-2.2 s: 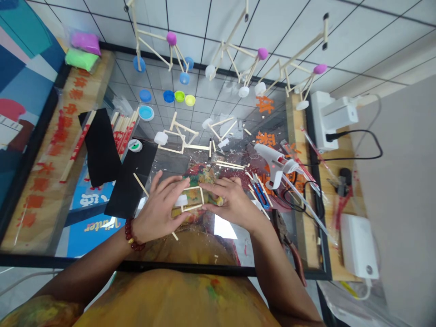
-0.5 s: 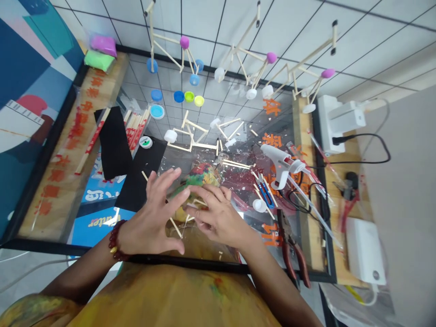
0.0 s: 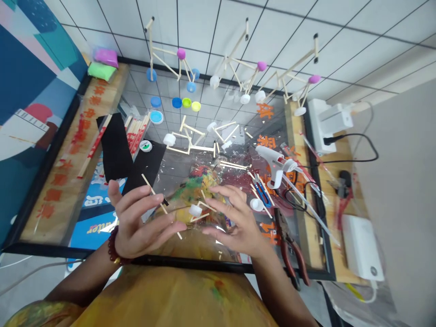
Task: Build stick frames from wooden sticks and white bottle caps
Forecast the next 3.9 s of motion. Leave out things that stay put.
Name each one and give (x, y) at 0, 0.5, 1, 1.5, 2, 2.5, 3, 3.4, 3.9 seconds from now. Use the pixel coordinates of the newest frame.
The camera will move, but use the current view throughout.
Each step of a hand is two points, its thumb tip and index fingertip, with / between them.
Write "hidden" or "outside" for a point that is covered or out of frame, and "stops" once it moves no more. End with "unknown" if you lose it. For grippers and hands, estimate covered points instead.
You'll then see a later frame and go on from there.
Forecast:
left hand: (175, 217)/(171, 216) (184, 225)/(194, 234) (175, 230)/(167, 221) (155, 225)/(167, 223) (166, 235)/(167, 243) (174, 222)/(182, 221) (154, 206)/(161, 211) (203, 292)/(191, 286) outside/(287, 309)
right hand: (203, 231)/(204, 201) (197, 243)/(188, 243) (247, 267)/(235, 196) (231, 238)/(223, 220) (236, 236)/(241, 240) (251, 218)/(236, 207) (268, 233)/(259, 244) (250, 277)/(246, 277) outside/(303, 321)

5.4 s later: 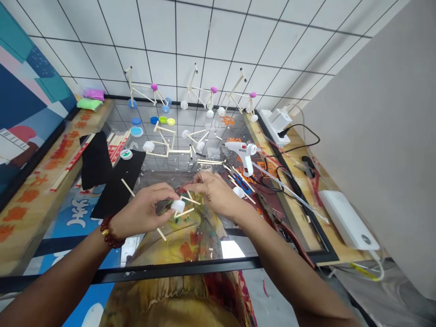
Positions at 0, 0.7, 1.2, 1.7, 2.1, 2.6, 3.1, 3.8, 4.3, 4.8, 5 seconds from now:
short wooden stick: (189, 194) (206, 184) stops
left hand: (173, 209)/(180, 203) (173, 206)/(176, 201) (173, 205)/(177, 201) (173, 205)/(177, 202) (173, 205)/(178, 202) (173, 206)/(178, 202) (173, 206)/(179, 200) (172, 206)/(180, 195) (167, 207)/(186, 190) (157, 207)/(161, 193) (160, 196)/(166, 182)
right hand: (202, 190)/(186, 188) (193, 210)/(190, 210) (196, 210)/(192, 210) (194, 210)/(190, 211) (194, 209)/(191, 210) (194, 210)/(190, 211) (194, 215)/(192, 205) (200, 206)/(196, 203) (194, 203)/(189, 201) (212, 178)/(209, 182) (210, 194)/(213, 192)

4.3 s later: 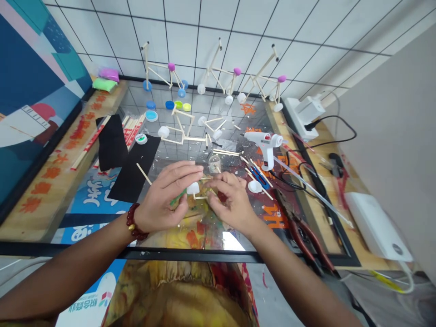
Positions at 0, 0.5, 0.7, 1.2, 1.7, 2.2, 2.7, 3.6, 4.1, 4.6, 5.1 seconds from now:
small U-shaped stick frame with white cap: (196, 189) (196, 191) (196, 191) (197, 187) (197, 188) (196, 186) (196, 186) (197, 185) (196, 184) (173, 162) (170, 160)
left hand: (184, 194)/(207, 178) (175, 193)/(187, 178) (177, 182)/(185, 168) (186, 191)/(193, 181) (188, 190)/(198, 185) (189, 189)/(196, 185) (189, 189)/(196, 185) (182, 189)/(194, 180) (184, 188)/(192, 179) (164, 169)/(169, 161) (161, 166)/(165, 156)
right hand: (210, 193)/(205, 190) (238, 167)/(235, 171) (231, 184)/(233, 183) (208, 200)/(207, 197) (208, 197)/(205, 198) (207, 198)/(204, 200) (206, 198)/(203, 199) (222, 189)/(218, 185) (209, 199)/(206, 192) (198, 182)/(193, 168) (183, 172)/(179, 168)

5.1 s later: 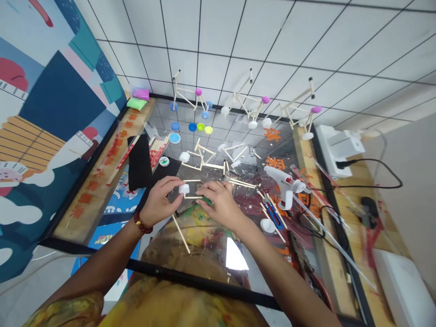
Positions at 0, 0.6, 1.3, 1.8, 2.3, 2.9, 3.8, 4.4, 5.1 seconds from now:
left hand: (180, 193)/(185, 185) (181, 192)/(186, 185) (179, 193)/(184, 181) (139, 185)/(136, 181) (83, 165)/(104, 163) (179, 192)/(184, 183) (165, 184)/(167, 175) stops
right hand: (199, 200)/(195, 195) (198, 196)/(195, 197) (233, 201)/(229, 200) (266, 229)/(259, 231) (234, 230)/(232, 231) (198, 198)/(196, 194) (210, 163)/(211, 155) (209, 160)/(212, 152) (209, 157)/(211, 151)

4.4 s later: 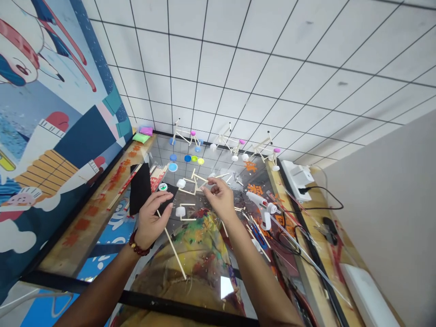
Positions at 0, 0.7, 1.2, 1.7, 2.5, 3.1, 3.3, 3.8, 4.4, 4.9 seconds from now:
long stick frame with handlebar and white cap: (195, 183) (194, 184) (204, 197) (219, 223) (231, 226) (190, 229) (193, 228) (197, 228) (195, 235) (193, 237)
left hand: (170, 204)/(172, 197) (168, 206)/(171, 199) (173, 206)/(171, 188) (200, 222)/(200, 198) (217, 233)/(213, 207) (183, 209)/(191, 212) (186, 208)/(195, 212) (191, 214)/(198, 217) (188, 219)/(195, 221) (185, 222)/(194, 224)
right hand: (203, 187)/(206, 180) (204, 184)/(205, 179) (217, 179)/(218, 183) unknown

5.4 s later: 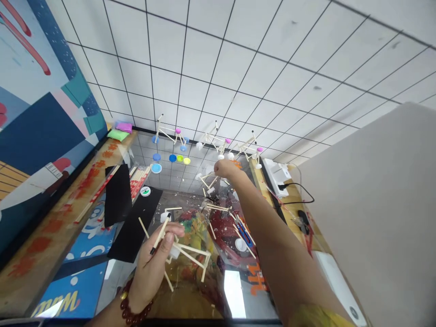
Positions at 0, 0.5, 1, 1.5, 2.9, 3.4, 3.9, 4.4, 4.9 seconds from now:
long stick frame with handlebar and white cap: (181, 247) (181, 250) (181, 245) (196, 255) (203, 245) (203, 244) (202, 241) (202, 238) (201, 231)
triangular stick frame with two white caps: (208, 182) (206, 176) (237, 242) (222, 280) (229, 261) (223, 256) (225, 257) (226, 252) (225, 262)
left hand: (170, 235)/(179, 232) (170, 235)/(178, 236) (170, 233)/(180, 231) (191, 244)/(200, 241) (201, 242)/(208, 239) (201, 240)/(208, 237) (201, 237)/(206, 236) (206, 243)/(198, 214) (196, 242)/(196, 219)
right hand: (219, 174)/(215, 174) (221, 173)/(218, 172) (239, 219)/(233, 222) (220, 259)/(216, 248) (226, 248)/(221, 246) (221, 256)/(219, 243) (223, 253)/(219, 239) (221, 246)/(218, 232) (221, 252)/(219, 241)

